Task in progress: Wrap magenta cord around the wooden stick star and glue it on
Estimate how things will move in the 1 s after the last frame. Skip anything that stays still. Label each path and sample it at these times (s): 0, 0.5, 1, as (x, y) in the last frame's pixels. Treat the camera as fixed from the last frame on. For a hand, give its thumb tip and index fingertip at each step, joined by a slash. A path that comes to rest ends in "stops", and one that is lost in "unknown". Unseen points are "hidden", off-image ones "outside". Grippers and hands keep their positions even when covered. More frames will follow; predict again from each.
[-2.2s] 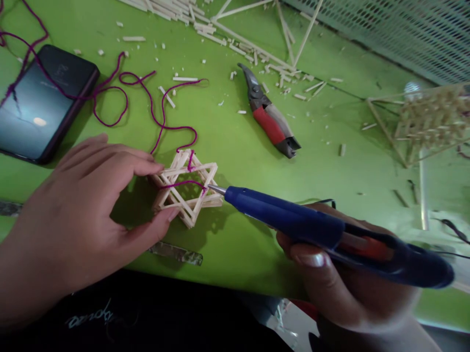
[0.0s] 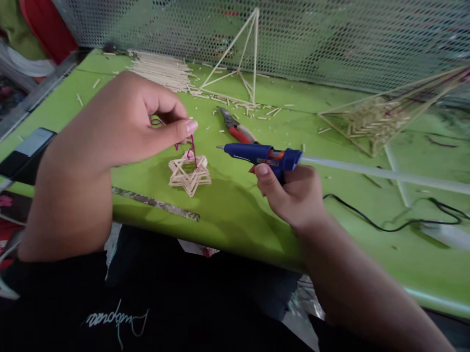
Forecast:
blue hot glue gun: (263, 156) (265, 165) (266, 174)
magenta cord: (191, 142) (204, 150) (206, 152)
left hand: (198, 123)/(185, 140) (209, 128)/(203, 138) (213, 125)/(208, 141)

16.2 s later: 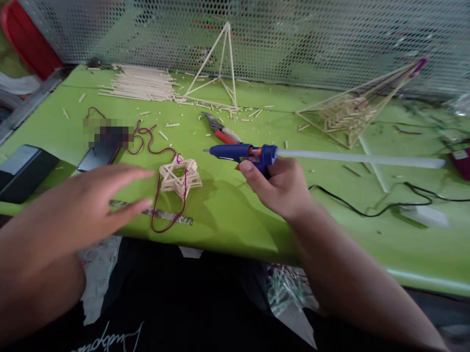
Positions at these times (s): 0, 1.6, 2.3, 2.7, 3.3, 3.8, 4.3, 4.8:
blue hot glue gun: (245, 154) hidden (247, 200) (251, 212) (249, 215) (245, 216) (244, 214) (244, 211)
wooden stick star: (181, 177) (199, 185) (198, 179) (198, 177) (200, 181) stops
left hand: (146, 205)/(150, 178) (187, 201)/(187, 173) (200, 201)/(175, 184) (202, 203)/(177, 185) (198, 207)/(189, 169) (196, 205)/(188, 174) (198, 199)/(188, 177) (196, 196)/(187, 177)

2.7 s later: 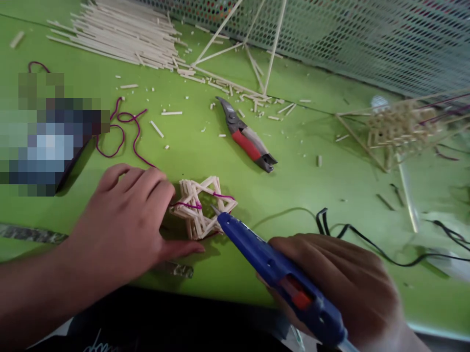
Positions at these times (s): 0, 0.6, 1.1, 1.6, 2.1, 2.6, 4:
blue hot glue gun: (279, 274) (274, 276) (270, 278) (270, 277) (274, 279) (273, 277) (278, 275)
left hand: (207, 247)/(170, 205) (198, 241)/(188, 182) (196, 242)/(187, 192) (201, 239)/(187, 196) (198, 233)/(185, 195) stops
right hand: (271, 262)/(264, 257) (280, 261)/(265, 261) (280, 266)/(264, 264) (281, 263)/(263, 265) (291, 290)/(261, 263) (289, 282)/(263, 264) (292, 269)/(273, 270)

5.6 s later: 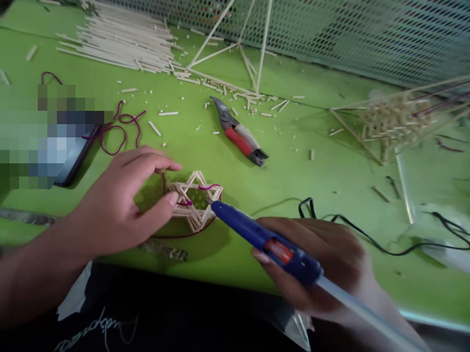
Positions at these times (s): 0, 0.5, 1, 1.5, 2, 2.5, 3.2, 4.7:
blue hot glue gun: (266, 242) (258, 217) (257, 218) (255, 219) (259, 223) (258, 222) (257, 221) (262, 228)
magenta cord: (165, 186) (165, 186) (202, 183) (210, 185) (212, 188) (214, 187) (222, 189) hidden
left hand: (171, 195)/(177, 170) (209, 193)/(201, 176) (213, 176)/(197, 178) (213, 183)/(199, 180) (210, 188)/(199, 182) (211, 186)/(206, 181) (215, 196)/(236, 191) unknown
right hand: (259, 241)/(257, 237) (250, 232)/(269, 245) (251, 238)/(267, 242) (250, 235)/(269, 245) (254, 240)/(269, 245) (259, 238)/(260, 238) (251, 238)/(271, 246) (253, 243)/(271, 249)

